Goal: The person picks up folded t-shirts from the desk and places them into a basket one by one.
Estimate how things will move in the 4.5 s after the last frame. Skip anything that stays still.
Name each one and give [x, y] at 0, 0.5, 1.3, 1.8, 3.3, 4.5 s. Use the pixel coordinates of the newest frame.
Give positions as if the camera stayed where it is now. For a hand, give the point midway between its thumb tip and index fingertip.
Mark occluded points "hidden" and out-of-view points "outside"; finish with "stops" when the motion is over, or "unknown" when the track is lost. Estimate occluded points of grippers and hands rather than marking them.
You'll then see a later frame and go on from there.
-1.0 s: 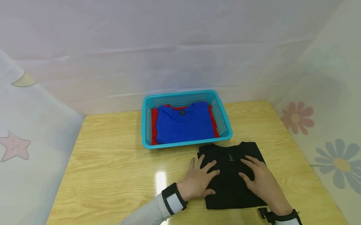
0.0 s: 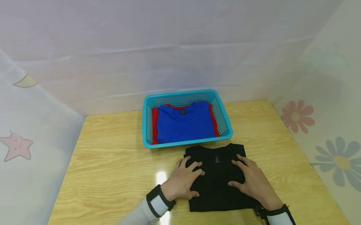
folded black t-shirt: [218, 178] [205, 179] [194, 182] [193, 181] [192, 183] [193, 180]
left hand: [206, 186] [195, 184] [183, 185] [177, 176] [179, 174] [174, 170]
right hand: [235, 173] [222, 175] [208, 177] [216, 165] [212, 171] [218, 166]

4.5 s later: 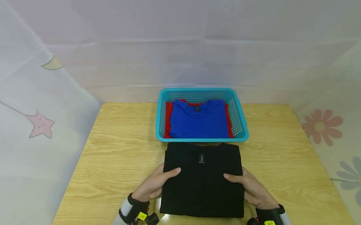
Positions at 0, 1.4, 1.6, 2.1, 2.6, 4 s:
folded black t-shirt: [202, 179] [202, 161] [203, 158] [202, 150] [202, 147] [203, 126]
left hand: [185, 166] [177, 150] [177, 146] [177, 140] [178, 135] [175, 112]
right hand: [230, 169] [230, 154] [230, 150] [231, 141] [231, 138] [233, 113]

